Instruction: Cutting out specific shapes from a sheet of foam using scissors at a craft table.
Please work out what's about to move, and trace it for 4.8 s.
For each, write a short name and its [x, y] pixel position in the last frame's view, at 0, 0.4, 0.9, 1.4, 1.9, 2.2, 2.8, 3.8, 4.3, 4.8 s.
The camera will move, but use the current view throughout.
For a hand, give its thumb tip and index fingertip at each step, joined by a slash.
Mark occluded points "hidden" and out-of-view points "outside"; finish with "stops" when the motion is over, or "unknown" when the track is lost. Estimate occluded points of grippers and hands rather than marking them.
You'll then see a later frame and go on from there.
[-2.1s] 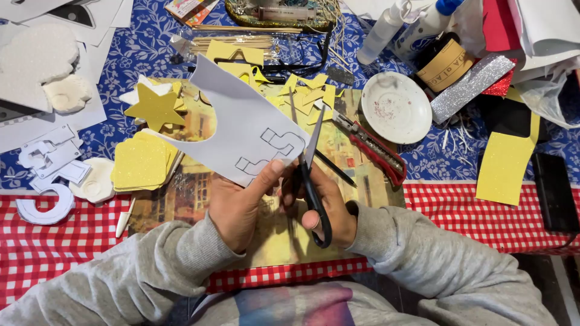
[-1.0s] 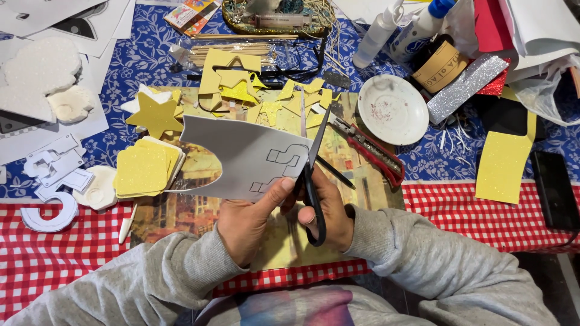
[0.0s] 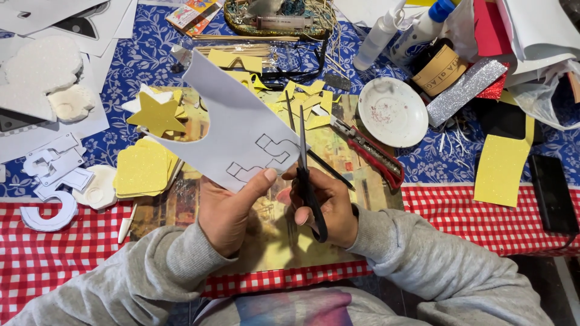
white foam sheet with drawn boot outlines: [237, 129] [231, 121] [226, 118] [226, 115] [226, 112] [230, 112] [237, 102] [245, 97] [251, 99] [252, 99]
black-handled scissors: [304, 174] [298, 176] [296, 175] [295, 174] [292, 176] [292, 176] [292, 177] [290, 178] [287, 181] [286, 181]
left hand: [269, 176]/[267, 168] [253, 170]/[256, 155] [249, 168]/[254, 156] [246, 166]/[250, 156] [255, 159]/[257, 158] [258, 162]/[259, 159] [250, 160]/[250, 156] [241, 152]/[239, 141] [234, 146]/[235, 131] [235, 145]/[237, 135]
right hand: [301, 221]/[287, 172] [293, 222]/[283, 178] [285, 218]/[282, 179] [290, 217]/[285, 180] [290, 214]/[281, 188] [293, 223]/[282, 189] [291, 223]/[283, 189] [291, 222]/[282, 196] stops

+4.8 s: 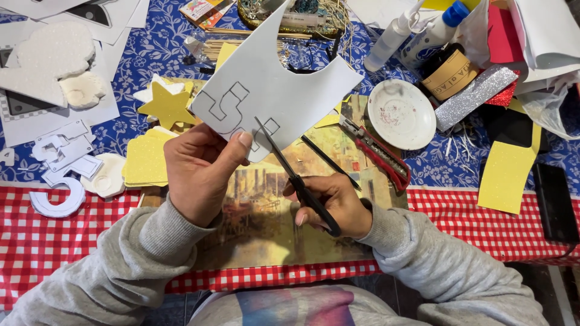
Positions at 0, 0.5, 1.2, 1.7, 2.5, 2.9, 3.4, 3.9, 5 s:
white foam sheet with drawn boot outlines: [265, 92] [263, 96] [273, 102] [265, 103] [264, 104] [260, 104] [252, 115] [262, 108] [251, 120]
left hand: [246, 138]/[248, 129] [254, 146]/[254, 141] [255, 148]/[257, 145] [260, 154]/[261, 149] [258, 153]/[262, 148] [261, 155]/[264, 153] [268, 160]/[273, 156] [262, 157]/[266, 158] [272, 163]/[280, 161]
right hand: [299, 221]/[287, 195] [298, 212]/[289, 199] [295, 208]/[290, 199] [296, 209]/[288, 198] [299, 209]/[289, 195] [298, 209]/[287, 195] [294, 210]/[286, 200] [297, 211]/[286, 198] [292, 205]/[284, 194]

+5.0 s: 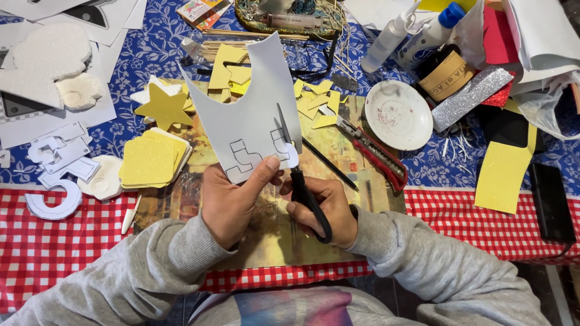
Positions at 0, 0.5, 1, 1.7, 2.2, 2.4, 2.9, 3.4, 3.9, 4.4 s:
white foam sheet with drawn boot outlines: [250, 120] [251, 122] [252, 118] [276, 103] [280, 107] [280, 106] [281, 105] [280, 105] [280, 105] [272, 102]
left hand: [271, 163]/[279, 162] [274, 164]/[280, 162] [271, 164]/[275, 160] [244, 136]/[238, 129] [251, 144]/[247, 134] [251, 144]/[248, 133] [252, 145]/[247, 133] [252, 146]/[248, 136] [252, 144]/[247, 136] [250, 143]/[254, 138]
right hand: [291, 206]/[283, 195] [291, 206]/[285, 195] [291, 204]/[285, 197] [301, 211]/[288, 195] [298, 209]/[287, 195] [298, 209]/[286, 195] [297, 209]/[285, 194] [296, 205]/[286, 192] stops

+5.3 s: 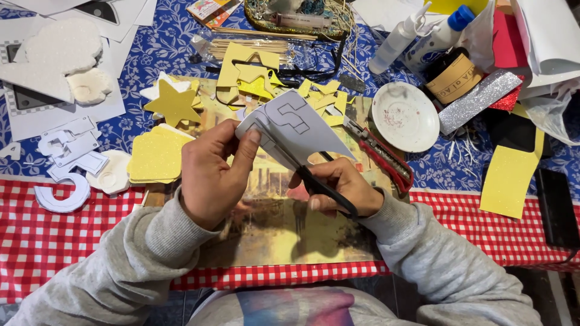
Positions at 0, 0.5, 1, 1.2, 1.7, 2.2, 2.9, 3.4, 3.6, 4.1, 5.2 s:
white foam sheet with drawn boot outlines: [295, 129] [295, 127] [295, 126] [295, 127] [293, 130] [290, 122] [295, 130] [294, 128] [290, 124] [301, 147] [303, 148]
left hand: [257, 133]/[249, 141] [256, 134]/[245, 145] [256, 133]/[248, 144] [258, 134]/[248, 144] [256, 135]/[247, 146] [262, 141]/[261, 146] [266, 145]/[269, 147] [265, 142]/[269, 148] [258, 136]/[263, 140] [273, 154]/[282, 151] [278, 157]/[284, 153]

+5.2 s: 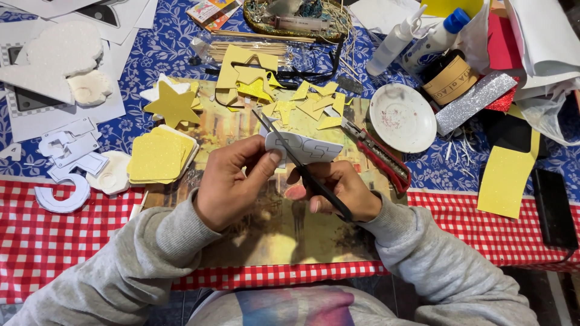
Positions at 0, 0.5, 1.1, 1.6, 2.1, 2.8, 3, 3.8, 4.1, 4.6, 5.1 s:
left hand: [278, 157]/[283, 153] [277, 160]/[283, 154] [278, 163]/[283, 161] [277, 163]/[278, 162] [275, 162]/[278, 159] [274, 162]/[278, 159] [275, 162]/[278, 161] [273, 159]/[274, 159] [276, 164]/[278, 165] [277, 167]/[280, 168] [278, 167]/[281, 168]
right hand: [313, 210]/[294, 182] [313, 213]/[295, 182] [316, 215]/[297, 185] [315, 213]/[298, 184] [317, 211]/[300, 182] [317, 212]/[302, 182] [317, 212]/[301, 182] [316, 210]/[294, 188] [315, 217]/[290, 199] [307, 218]/[287, 197] [300, 217]/[288, 198]

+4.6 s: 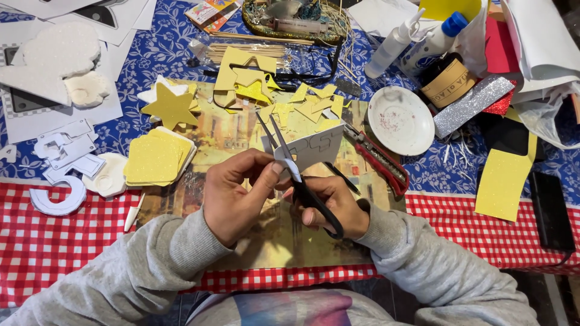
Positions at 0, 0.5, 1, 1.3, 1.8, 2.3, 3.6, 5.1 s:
white foam sheet with drawn boot outlines: [308, 148] [307, 145] [298, 151] [307, 146] [309, 146] [310, 144] [313, 139] [291, 123]
left hand: [276, 167]/[279, 169] [278, 168]/[281, 169] [264, 156]/[260, 159] [266, 161]/[265, 159] [267, 161]/[267, 160] [269, 163]/[268, 162] [271, 168]/[270, 165] [272, 169]/[270, 172]
right hand: [307, 219]/[286, 198] [299, 218]/[287, 199] [291, 221]/[281, 192] [297, 224]/[282, 192] [302, 222]/[284, 192] [302, 224]/[285, 192] [296, 221]/[284, 181] [313, 222]/[286, 194]

